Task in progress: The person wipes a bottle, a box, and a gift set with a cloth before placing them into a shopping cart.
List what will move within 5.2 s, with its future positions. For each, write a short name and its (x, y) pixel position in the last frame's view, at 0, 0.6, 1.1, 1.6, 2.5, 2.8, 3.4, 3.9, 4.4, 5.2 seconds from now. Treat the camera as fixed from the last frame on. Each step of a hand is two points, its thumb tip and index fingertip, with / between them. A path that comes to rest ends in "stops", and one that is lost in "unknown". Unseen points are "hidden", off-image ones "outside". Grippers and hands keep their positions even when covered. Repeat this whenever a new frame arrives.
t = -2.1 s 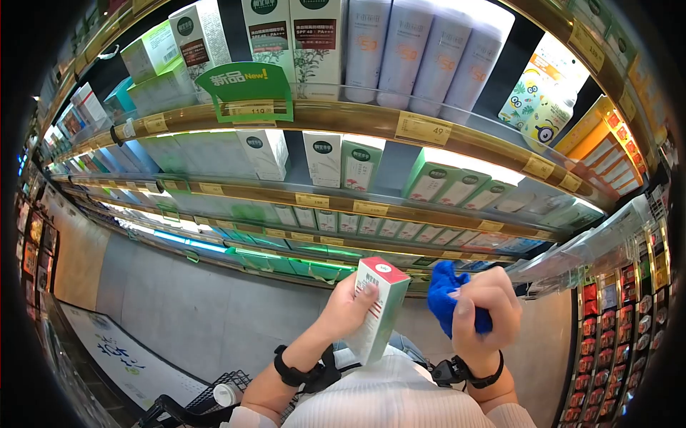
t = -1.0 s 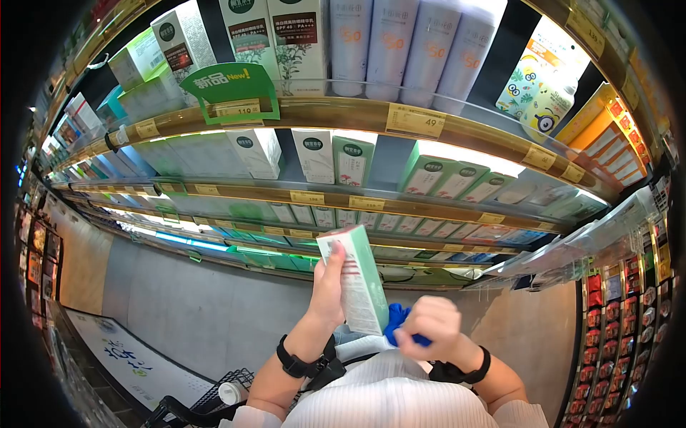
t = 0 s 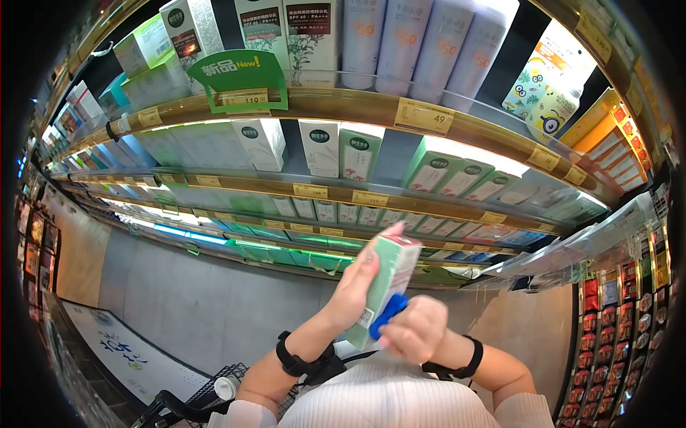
green and white carton with red top: (383, 289) (365, 277) (379, 291) (391, 305) (385, 300) (373, 285) (377, 284) (376, 286) (359, 277) (363, 265)
blue cloth: (390, 315) (383, 322) (394, 314) (451, 282) (447, 264) (422, 267) (416, 270) (405, 286) (401, 296) (429, 288)
left hand: (369, 246)/(393, 223) (345, 236)/(369, 214) (363, 249)/(387, 232) (391, 264)/(403, 259) (382, 264)/(391, 263) (368, 250)/(379, 243) (369, 253)/(374, 242) (367, 247)/(376, 250) (335, 249)/(347, 241) (329, 258)/(337, 246)
right hand: (376, 336)/(385, 331) (373, 330)/(384, 330) (387, 313)/(399, 321) (476, 253)/(465, 251) (435, 270)/(460, 234) (407, 282)/(430, 253) (404, 286)/(417, 258) (404, 302)/(407, 276) (396, 311)/(402, 288) (416, 293)/(432, 273)

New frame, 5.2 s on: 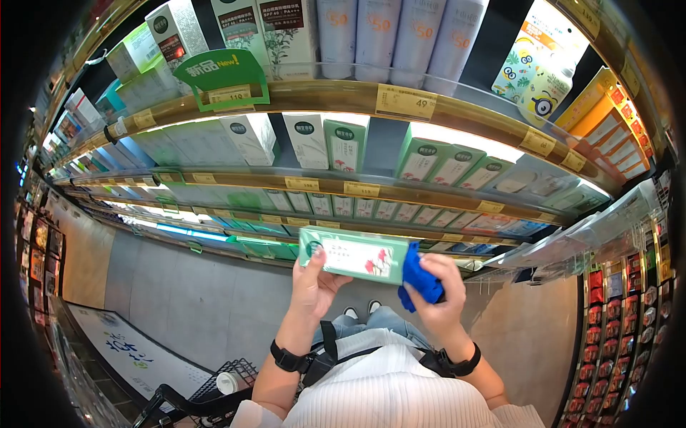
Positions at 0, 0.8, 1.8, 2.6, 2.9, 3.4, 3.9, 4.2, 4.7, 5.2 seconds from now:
green and white carton with red top: (354, 256) (371, 259) (392, 287) (367, 290) (387, 283) (368, 266) (324, 266) (324, 254) (318, 266) (323, 260)
blue cloth: (419, 279) (430, 274) (411, 266) (405, 278) (415, 286) (398, 266) (379, 242) (362, 209) (368, 190) (363, 210)
left hand: (318, 249)/(327, 238) (354, 266)/(340, 227) (410, 310)/(388, 255) (392, 329)/(363, 258) (405, 323)/(381, 256) (387, 289)/(364, 249) (305, 256)/(330, 211) (310, 247)/(335, 218) (306, 256)/(333, 238) (298, 240)/(325, 226)
right hand: (406, 284)/(421, 263) (423, 270)/(437, 252) (400, 271)/(404, 255) (399, 276)/(404, 258) (403, 284)/(405, 270) (392, 270)/(400, 247) (374, 228)/(375, 225) (348, 175)/(378, 147) (355, 154)/(360, 142) (352, 182)/(381, 146)

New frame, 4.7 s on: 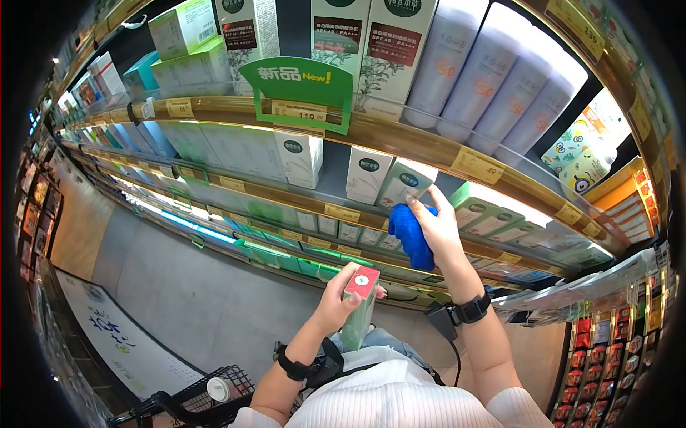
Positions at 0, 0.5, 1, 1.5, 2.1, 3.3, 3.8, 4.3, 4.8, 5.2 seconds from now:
green and white carton with red top: (360, 305) (363, 297) (390, 310) (411, 325) (399, 314) (409, 333) (409, 330) (402, 319) (382, 302) (417, 331)
blue cloth: (413, 233) (405, 252) (417, 315) (441, 313) (425, 330) (436, 316) (446, 312) (422, 327) (407, 349) (462, 306)
left hand: (356, 298)/(374, 276) (346, 278)/(364, 261) (415, 334)/(401, 299) (425, 351)/(419, 309) (350, 288)/(403, 270) (400, 276)/(435, 293) (424, 298)/(421, 287) (412, 287)/(412, 281) (376, 265)/(382, 263) (413, 299)/(419, 280)
right hand: (408, 197)/(410, 184) (401, 225)/(431, 191) (417, 299)/(425, 303) (442, 303)/(450, 312) (409, 342)/(428, 329) (425, 322)/(439, 317) (438, 317)/(453, 315) (421, 325)/(431, 325) (401, 350)/(413, 349) (463, 297)/(472, 300)

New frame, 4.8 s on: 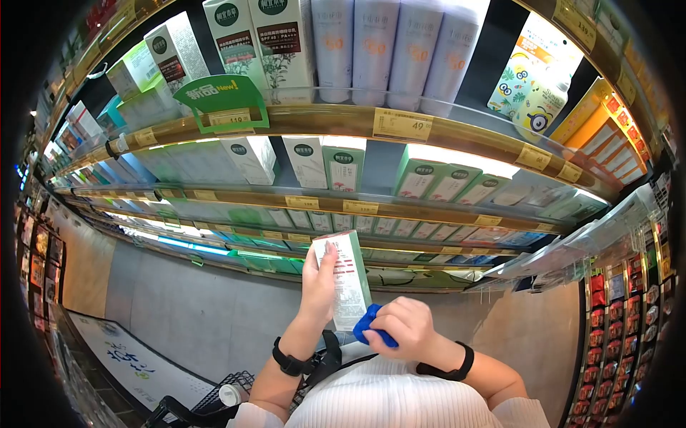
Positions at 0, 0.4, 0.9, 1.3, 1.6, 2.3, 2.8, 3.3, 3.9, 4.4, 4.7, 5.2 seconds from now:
green and white carton with red top: (346, 281) (385, 307) (371, 308) (367, 314) (363, 299) (359, 284) (375, 306) (373, 296) (369, 299) (356, 290) (341, 279) (355, 268)
blue cloth: (373, 325) (417, 272) (398, 289) (407, 270) (360, 347) (364, 334) (409, 262) (402, 267) (390, 299) (364, 332) (371, 332) (401, 309)
left hand: (332, 245)/(342, 243) (371, 272)/(381, 255) (362, 283)/(367, 240) (365, 290)/(377, 250) (349, 271)/(359, 239) (337, 260)/(369, 254) (374, 281)/(385, 261) (379, 283)/(367, 264) (367, 276)/(370, 260) (347, 266)/(351, 255) (309, 251)/(342, 260) (336, 275)/(347, 257)
right hand: (368, 327)/(378, 325) (417, 262)/(426, 264) (392, 289)/(403, 292) (401, 269)/(413, 271) (356, 347)/(369, 345) (359, 338)/(374, 335) (410, 253)/(419, 256) (400, 261)/(408, 262) (383, 303)/(396, 303) (356, 343)/(369, 342) (362, 343)/(373, 340) (393, 314)/(405, 311)

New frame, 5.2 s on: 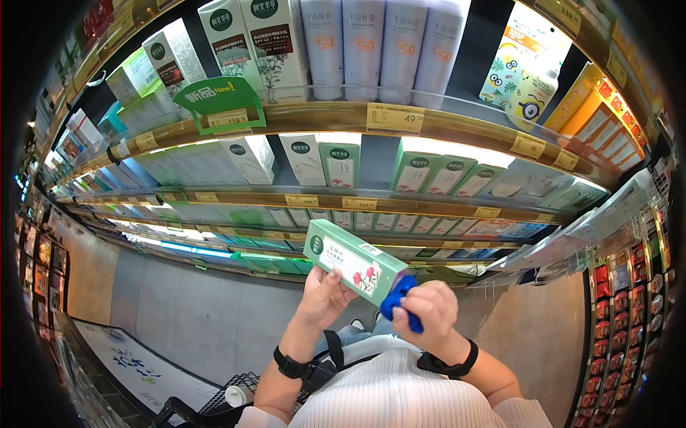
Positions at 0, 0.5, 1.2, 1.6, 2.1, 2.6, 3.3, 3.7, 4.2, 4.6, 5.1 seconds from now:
green and white carton with red top: (355, 262) (355, 266) (369, 279) (372, 281) (377, 307) (378, 320) (391, 310) (393, 312) (389, 314) (382, 313) (379, 315)
blue cloth: (401, 300) (398, 322) (368, 322) (380, 304) (404, 272) (404, 275) (411, 289) (420, 274) (418, 276) (407, 293) (402, 310)
left hand: (336, 269)/(347, 251) (339, 264)/(342, 246) (339, 254)/(366, 247) (356, 257)/(378, 259) (365, 279)/(385, 286) (369, 297)/(382, 300) (378, 282)/(395, 285) (385, 288)/(396, 288) (378, 293)/(390, 293) (372, 297)/(384, 289) (369, 300)/(377, 288)
right hand: (393, 306)/(405, 302) (394, 332)/(403, 324) (357, 343)/(362, 323) (383, 314)/(381, 295) (402, 277)/(405, 260) (400, 279)/(403, 264) (408, 299)/(411, 283) (416, 280)/(420, 265) (414, 284)/(418, 268) (404, 302)/(408, 287) (403, 318)/(405, 306)

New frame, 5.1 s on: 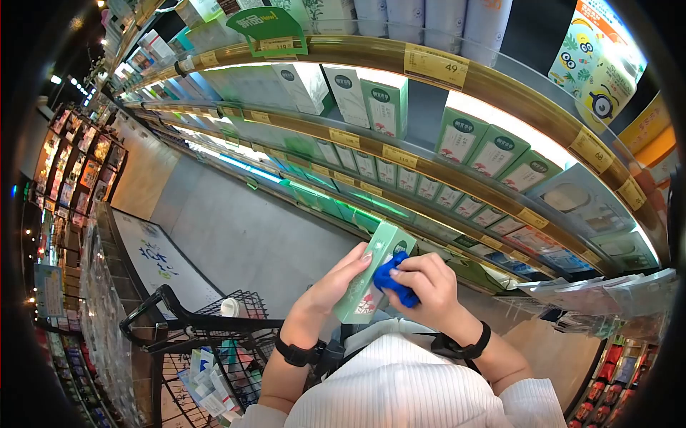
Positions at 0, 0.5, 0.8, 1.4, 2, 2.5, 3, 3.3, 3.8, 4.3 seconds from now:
green and white carton with red top: (372, 275) (381, 256) (388, 256) (383, 280) (384, 280) (366, 264) (383, 285) (370, 272) (389, 274) (402, 283)
blue cloth: (394, 278) (403, 277) (397, 290) (430, 246) (426, 262) (398, 309) (430, 252) (397, 307) (431, 251) (438, 253)
left hand: (367, 254)/(384, 247) (369, 236)/(381, 232) (372, 233)/(393, 225) (400, 269)/(394, 240) (386, 257)/(386, 237) (360, 243)/(364, 233) (387, 267)/(389, 249) (368, 253)/(371, 239) (389, 265)/(385, 238) (400, 271)/(405, 254)
right hand: (393, 288)/(396, 275) (396, 287)/(405, 278) (395, 299)/(400, 288) (422, 256)/(430, 240) (417, 268)/(427, 256) (394, 321)/(399, 309) (420, 259)/(430, 246) (394, 312)/(398, 300) (423, 251)/(432, 238) (430, 253)/(438, 241)

